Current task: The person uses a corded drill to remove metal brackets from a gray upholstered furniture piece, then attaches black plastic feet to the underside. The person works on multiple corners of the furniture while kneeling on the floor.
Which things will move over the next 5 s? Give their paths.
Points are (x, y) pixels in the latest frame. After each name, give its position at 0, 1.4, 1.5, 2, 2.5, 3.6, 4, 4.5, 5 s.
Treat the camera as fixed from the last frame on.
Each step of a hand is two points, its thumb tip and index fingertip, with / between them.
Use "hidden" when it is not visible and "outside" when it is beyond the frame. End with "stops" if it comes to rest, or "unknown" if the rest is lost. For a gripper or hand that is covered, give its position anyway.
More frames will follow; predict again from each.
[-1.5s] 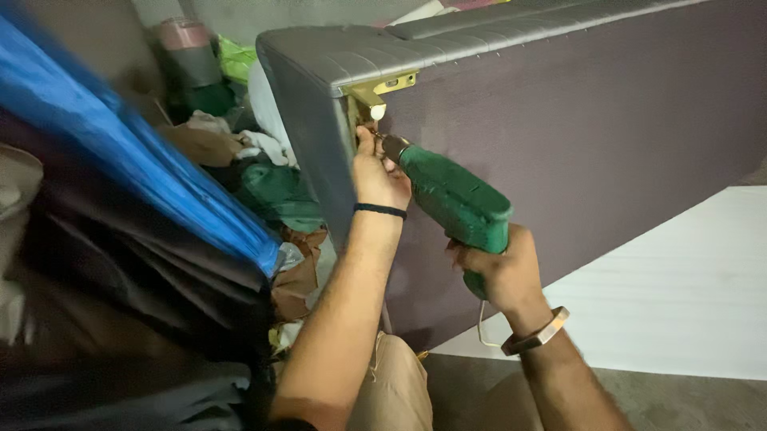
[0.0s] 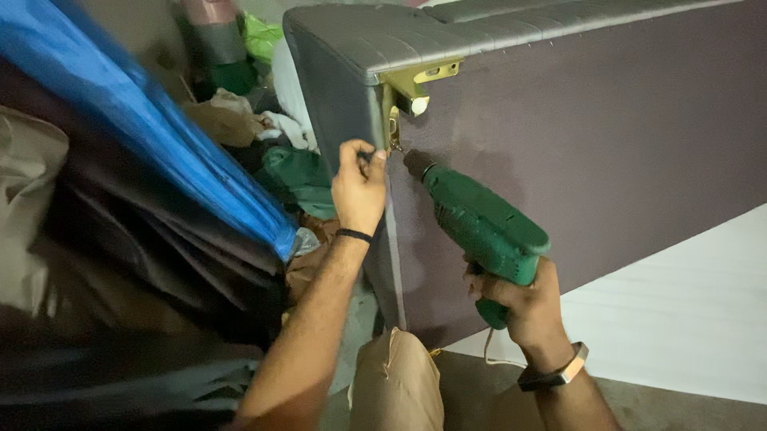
green corded drill: (482, 227) (469, 231) (471, 231) (469, 228) (463, 225) (471, 230) (469, 233) (526, 244) (495, 180)
gold metal leg bracket: (407, 90) (407, 90) (407, 90) (407, 90) (407, 90) (410, 185) (400, 153) (419, 177) (422, 193)
left hand: (382, 151)/(367, 150) (381, 154)/(372, 154) (380, 154)/(370, 157) (381, 151)/(370, 153) (377, 151)/(372, 153) (389, 157)/(406, 162) (377, 142)/(391, 161) (392, 145)/(401, 147) (398, 157)/(405, 162)
right hand: (478, 285)/(471, 258) (471, 284)/(479, 281) (473, 285)/(478, 282) (469, 284)/(477, 277) (470, 278)/(472, 264) (474, 287)/(471, 268) (474, 289)/(474, 275) (482, 287)/(484, 281) (449, 219)/(474, 211)

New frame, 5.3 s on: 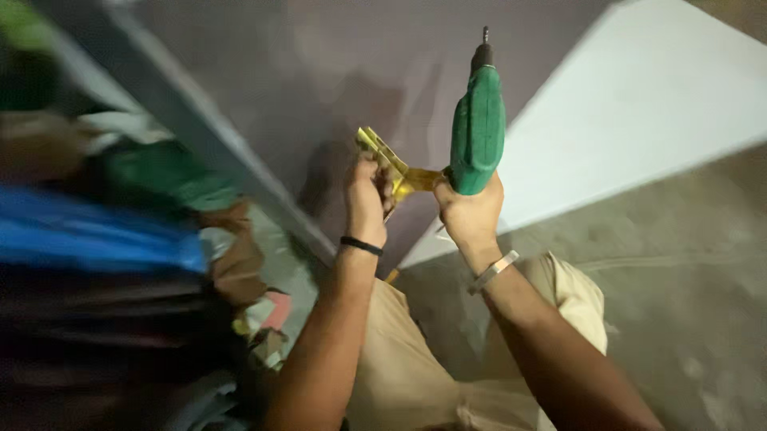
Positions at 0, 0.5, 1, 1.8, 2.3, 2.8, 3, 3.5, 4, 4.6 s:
green corded drill: (478, 126) (580, 225) (629, 220) outside (586, 283) (474, 265) (463, 263) stops
gold metal leg bracket: (397, 171) (503, 232) (542, 223) (558, 243) (576, 258) stops
left hand: (373, 162)/(382, 166) (492, 211)/(507, 208) (520, 238)/(521, 234) (540, 250)/(540, 249) (520, 250)/(521, 260) (456, 235)/(460, 246) (450, 233)/(438, 246) (453, 237)/(437, 249) (452, 239)/(440, 250) (453, 240)/(444, 248)
right hand: (442, 183)/(451, 176) (537, 239)/(542, 240) (604, 234)/(598, 237) (732, 352)/(754, 335) (615, 304)/(609, 288) (486, 284)/(477, 287) (466, 276)/(459, 273) (468, 267)/(458, 267) (472, 265)/(461, 266) (474, 264)/(463, 265)

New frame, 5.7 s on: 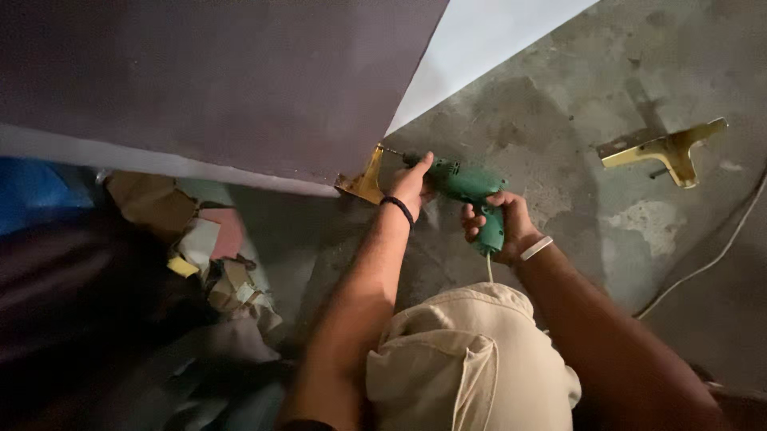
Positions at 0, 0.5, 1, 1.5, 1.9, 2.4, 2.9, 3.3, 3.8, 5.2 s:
green corded drill: (465, 188) (495, 202) (533, 219) (456, 207) (447, 216) (447, 215) (443, 223) (441, 224) (443, 222) (472, 218)
small dark screw: hidden (409, 164) (488, 141) (591, 111) stops
left hand: (427, 156)/(426, 163) (385, 143)/(402, 141) (495, 154)/(485, 142) (408, 176)/(405, 181) (408, 186)/(393, 192) (406, 186)/(388, 189) (404, 198)/(384, 190) (403, 199)/(378, 187) (402, 199)/(375, 192) (371, 166)/(382, 177)
right hand: (491, 201)/(469, 199) (518, 221)/(489, 223) (550, 238)/(518, 235) (476, 230)/(448, 230) (463, 239)/(438, 239) (459, 239)/(434, 239) (459, 246)/(434, 246) (458, 248)/(432, 245) (457, 242)/(429, 242) (494, 244)/(463, 242)

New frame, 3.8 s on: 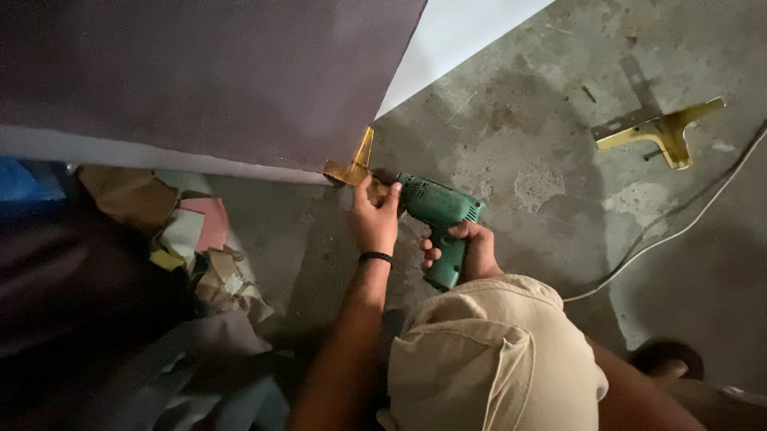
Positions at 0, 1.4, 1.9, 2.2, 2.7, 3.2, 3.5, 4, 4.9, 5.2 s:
green corded drill: (440, 210) (471, 205) (541, 223) (507, 206) (436, 223) (438, 213) (437, 213) (444, 217) (481, 195) (485, 200)
left hand: (398, 186)/(369, 179) (364, 152)/(376, 163) (589, 143)/(569, 129) (439, 164)/(431, 166) (391, 187)/(379, 194) (395, 185)/(379, 197) (391, 184)/(380, 195) (364, 184)/(367, 195) (355, 166)/(352, 167) (347, 166)/(344, 166)
right hand: (455, 230)/(426, 230) (493, 231)/(461, 230) (558, 251)/(521, 240) (525, 238)/(493, 233) (452, 250)/(426, 244) (458, 243)/(430, 242) (461, 239)/(436, 242) (465, 245)/(439, 244) (503, 224)/(474, 220) (506, 232)/(474, 225)

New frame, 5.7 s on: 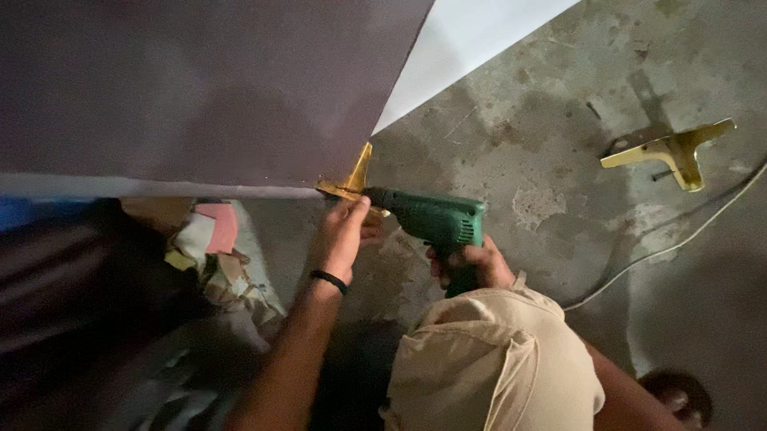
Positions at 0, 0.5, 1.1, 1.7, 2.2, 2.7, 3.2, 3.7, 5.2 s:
green corded drill: (439, 223) (446, 222) (447, 226) (446, 231) (448, 227) (503, 216) (484, 209) (434, 208) (429, 213)
left hand: (368, 197)/(374, 200) (378, 197)/(388, 196) (383, 200)/(389, 197) (382, 201)/(389, 197) (343, 187)/(367, 183) (469, 171)/(468, 162) (420, 155)/(425, 158) (363, 184)/(378, 180) (354, 188)/(375, 182)
right hand: (459, 255)/(441, 228) (460, 258)/(439, 244) (463, 257)/(442, 239) (461, 263)/(439, 249) (463, 259)/(439, 243) (510, 249)/(479, 236) (498, 245)/(476, 224) (473, 238)/(471, 225) (467, 239)/(462, 225)

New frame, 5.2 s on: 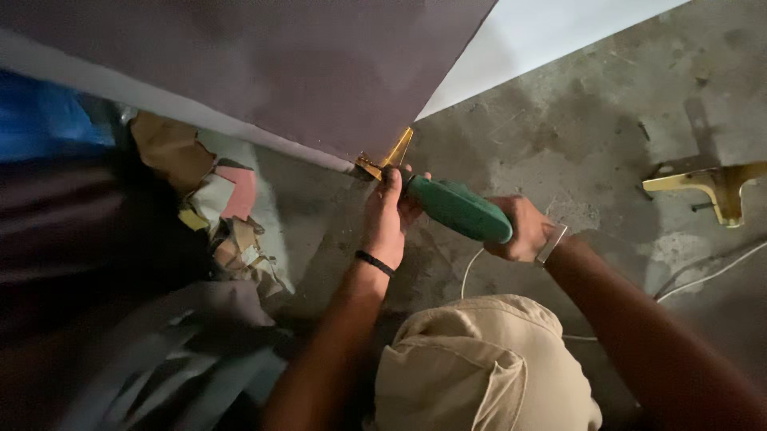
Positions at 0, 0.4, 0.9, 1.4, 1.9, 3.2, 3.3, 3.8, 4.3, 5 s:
green corded drill: (459, 210) (462, 211) (480, 206) (537, 164) (553, 160) outside outside outside hidden hidden
gold metal leg bracket: (386, 162) (391, 156) (396, 151) (395, 202) (429, 188) (429, 188) (399, 230) (561, 198) outside hidden
left hand: (391, 171)/(410, 169) (368, 161)/(392, 153) (362, 158)/(381, 157) (384, 193)/(371, 192) (426, 158)/(419, 155) (415, 218)/(407, 191) (393, 232)/(388, 204) (532, 207)/(532, 191) outside unknown
right hand: (491, 242)/(488, 228) (494, 248)/(493, 232) (521, 230)/(502, 229) (565, 216)/(542, 172) (552, 215)/(547, 185) outside outside outside unknown

